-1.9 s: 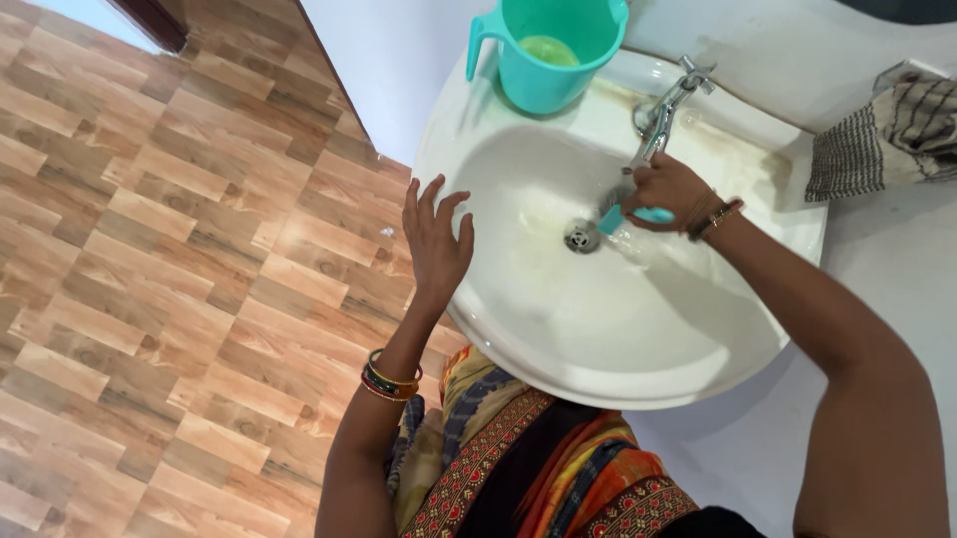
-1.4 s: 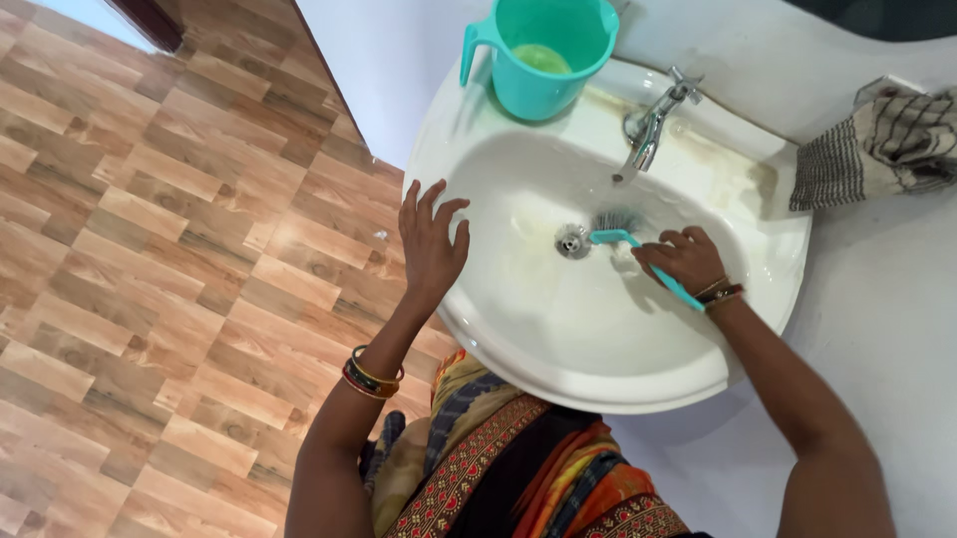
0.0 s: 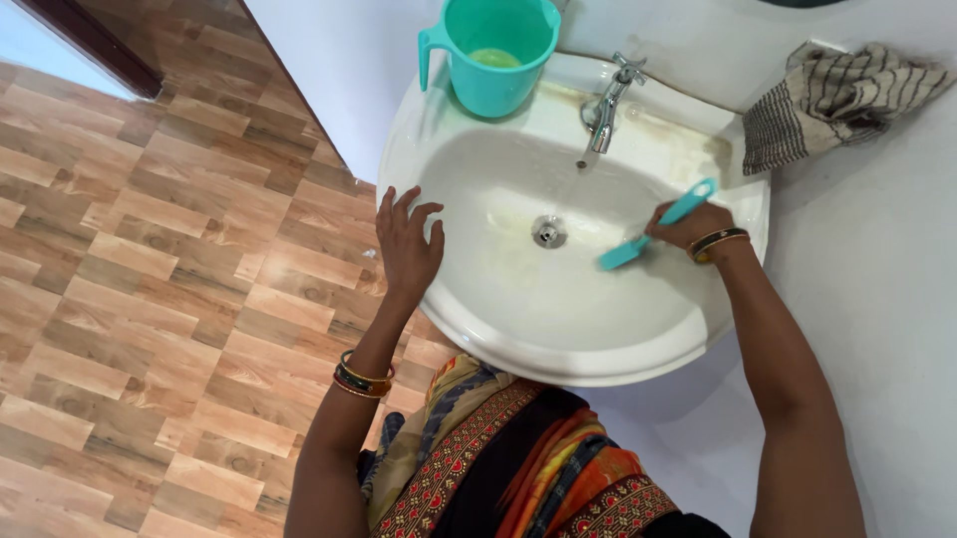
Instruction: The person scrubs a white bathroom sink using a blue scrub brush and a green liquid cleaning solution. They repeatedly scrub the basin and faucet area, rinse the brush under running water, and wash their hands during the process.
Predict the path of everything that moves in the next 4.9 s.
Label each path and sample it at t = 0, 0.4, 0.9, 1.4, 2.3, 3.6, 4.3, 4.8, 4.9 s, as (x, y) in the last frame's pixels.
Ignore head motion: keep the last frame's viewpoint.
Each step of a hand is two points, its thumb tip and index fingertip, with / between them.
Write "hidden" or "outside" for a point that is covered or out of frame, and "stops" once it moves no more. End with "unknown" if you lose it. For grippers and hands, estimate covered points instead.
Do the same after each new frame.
turquoise scrub brush: (658, 227) (648, 242) (628, 245) (613, 254) (626, 262) (585, 276) (674, 275) (649, 284) (697, 266)
chrome tap handle: (628, 67) (628, 67) (616, 90) (606, 98) (614, 75) hidden hidden hidden hidden
left hand: (436, 226)/(437, 210) (484, 237)/(490, 222) (610, 122)/(628, 79) (630, 98)/(609, 98) (640, 82)/(621, 80) (394, 186)/(392, 169) (399, 184)/(399, 172) (406, 180)/(408, 173) (407, 183)/(411, 174)
right hand: (653, 225)/(664, 222) (629, 243)/(632, 245) (679, 234)/(714, 223) (579, 211)/(564, 222) (558, 255)/(547, 227) (525, 265)/(518, 243) (595, 295)/(574, 269) (574, 320)/(549, 294) (614, 307)/(591, 279)

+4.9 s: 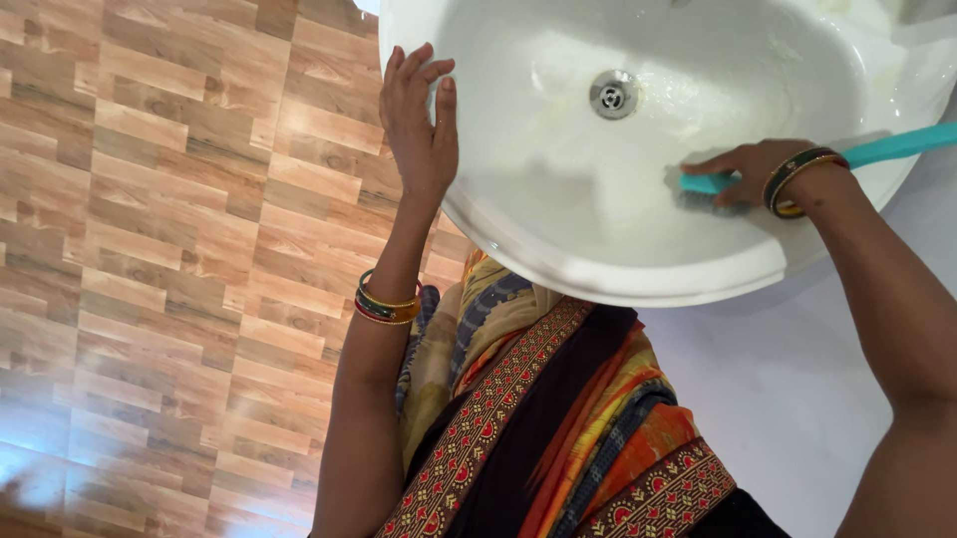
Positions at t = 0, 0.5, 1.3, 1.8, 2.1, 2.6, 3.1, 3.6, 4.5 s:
turquoise scrub brush: (827, 160) (624, 195) (677, 219) (585, 199) (537, 146) (547, 117) (570, 138) (639, 90) (689, 98)
left hand: (447, 84)/(449, 67) (412, 94)/(416, 54) (405, 110)/(417, 68) (419, 114)/(415, 67) (427, 121)/(423, 74) (441, 123)/(435, 79) (453, 117)/(437, 77) (461, 116)/(445, 80) (453, 113)/(444, 83)
right hand: (705, 218)/(676, 180) (560, 218)/(527, 174) (602, 258)/(563, 221) (533, 213)/(508, 184) (487, 140)/(480, 108) (490, 109)/(498, 74) (511, 149)/(504, 122) (566, 94)/(556, 67) (635, 74)/(604, 54)

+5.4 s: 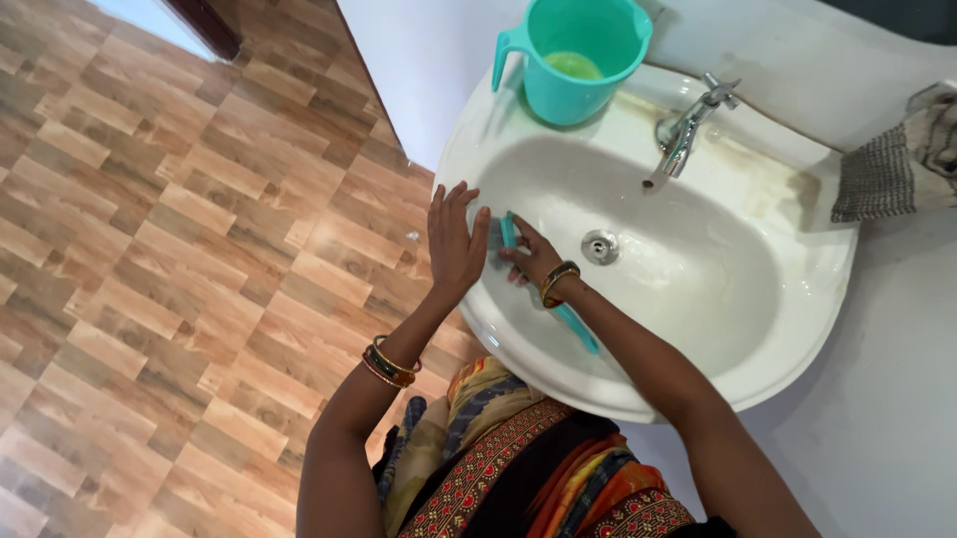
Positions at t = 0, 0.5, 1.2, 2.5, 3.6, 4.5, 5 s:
turquoise scrub brush: (546, 290) (554, 297) (699, 323) (614, 304) (706, 433) (709, 462) (570, 379)
left hand: (484, 212)/(473, 193) (480, 212)/(474, 195) (472, 202)/(477, 192) (470, 185)/(477, 166) (473, 188)/(481, 165) (492, 191)/(495, 181) (494, 183)/(499, 173)
right hand: (512, 257)/(519, 221) (512, 274)/(519, 239) (627, 302)/(632, 258) (547, 327)/(528, 296) (655, 358)/(675, 317) (691, 377)/(708, 344) (529, 328)/(523, 286)

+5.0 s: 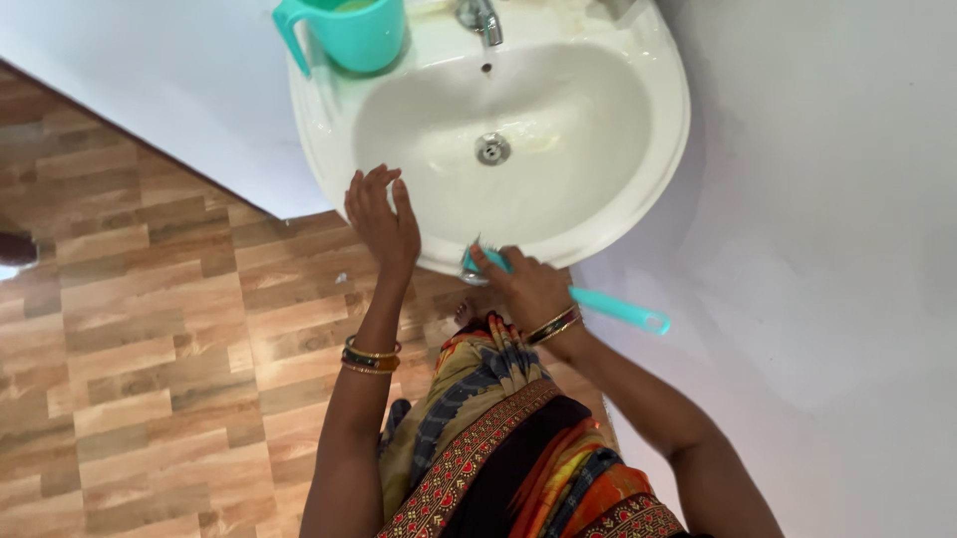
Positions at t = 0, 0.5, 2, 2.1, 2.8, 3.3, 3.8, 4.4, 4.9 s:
turquoise scrub brush: (565, 293) (561, 281) (404, 206) (430, 230) (428, 216) (449, 161) (459, 130) (522, 171) (581, 159)
turquoise plastic mug: (351, 25) (351, 25) (365, 39) (369, 38) (301, 10) (252, 26) (296, 51) (339, 33) (351, 29)
left hand: (399, 184)/(396, 174) (359, 180)/(376, 164) (339, 49)/(321, 30) (343, 52)/(331, 34) (262, 29)/(264, 3) (218, 69)/(218, 50) (256, 90)/(254, 73) (308, 74)/(286, 61) (291, 142)/(268, 125)
right hand: (508, 277)/(480, 249) (486, 266)/(460, 248) (343, 177)/(323, 149) (367, 213)/(347, 185) (373, 204)/(337, 176) (395, 144)/(401, 123) (422, 114)/(412, 87) (497, 135)/(487, 108) (538, 162)/(508, 148)

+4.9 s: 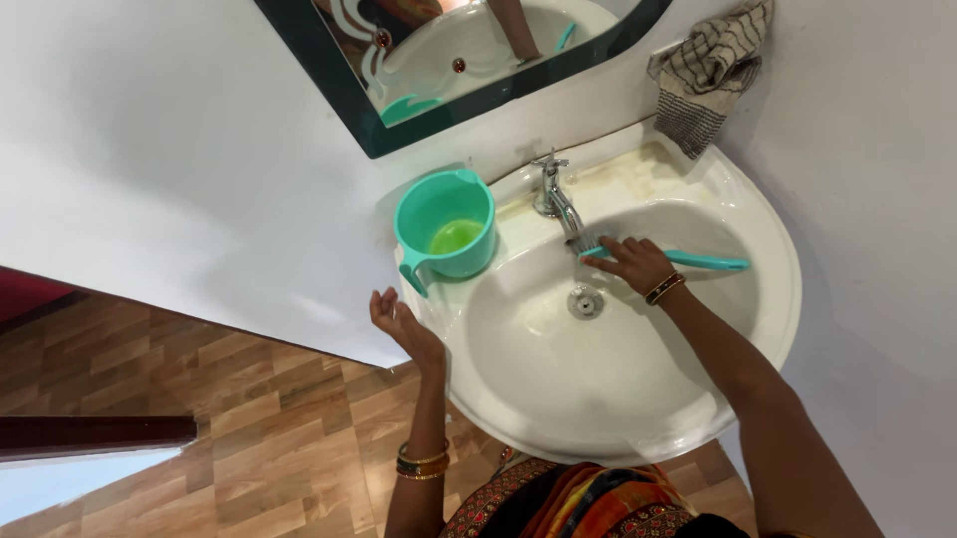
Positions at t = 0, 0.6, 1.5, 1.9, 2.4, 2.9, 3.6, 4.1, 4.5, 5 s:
turquoise scrub brush: (664, 257) (611, 280) (655, 306) (672, 323) (613, 338) (599, 344) (609, 352) (591, 358) (670, 333) (631, 364)
left hand: (399, 306)/(377, 293) (431, 325)/(423, 311) (491, 311)/(486, 298) (491, 308)/(487, 295) (496, 313)/(493, 300) (522, 343)/(531, 329) (542, 354)/(551, 345) (527, 337)/(526, 314) (526, 335)/(518, 323) (519, 334)/(506, 320)
right hand: (618, 265)/(586, 259) (572, 302)/(544, 303) (642, 324)/(600, 271) (616, 339)/(596, 310) (576, 359)/(547, 322) (547, 354)/(537, 324) (634, 364)/(626, 343) (595, 366)/(589, 353) (674, 327)/(669, 322) (644, 365)/(630, 356)

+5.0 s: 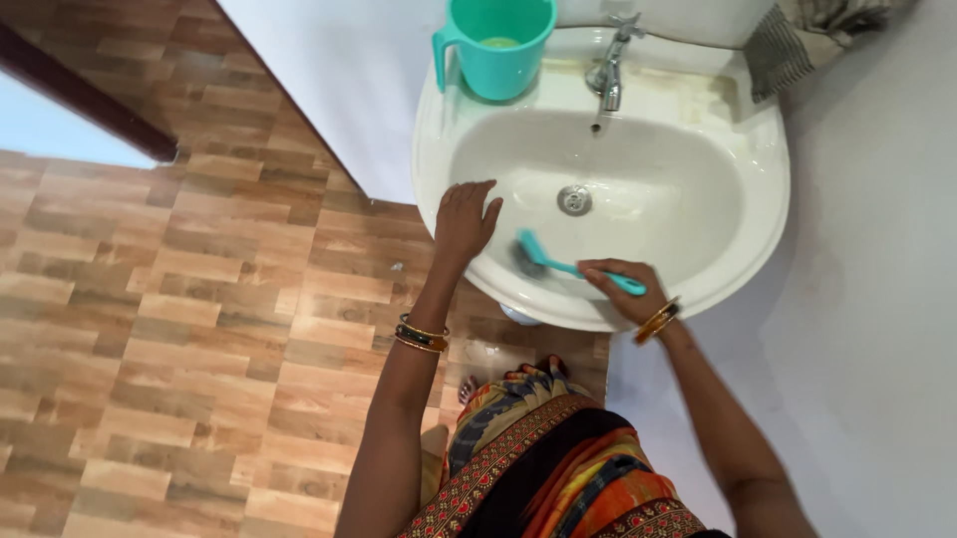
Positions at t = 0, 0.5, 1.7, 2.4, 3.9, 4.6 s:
turquoise scrub brush: (579, 271) (571, 270) (593, 262) (627, 243) (600, 198) (547, 200)
left hand: (496, 197)/(490, 180) (493, 199)/(487, 189) (503, 203)/(498, 193) (503, 210)/(500, 198) (507, 217)/(488, 194) (501, 211)/(483, 187)
right hand: (589, 274)/(582, 267) (586, 280)/(571, 265) (616, 311)/(584, 268) (606, 261)/(613, 195) (556, 203)/(535, 180) (512, 188)/(512, 153)

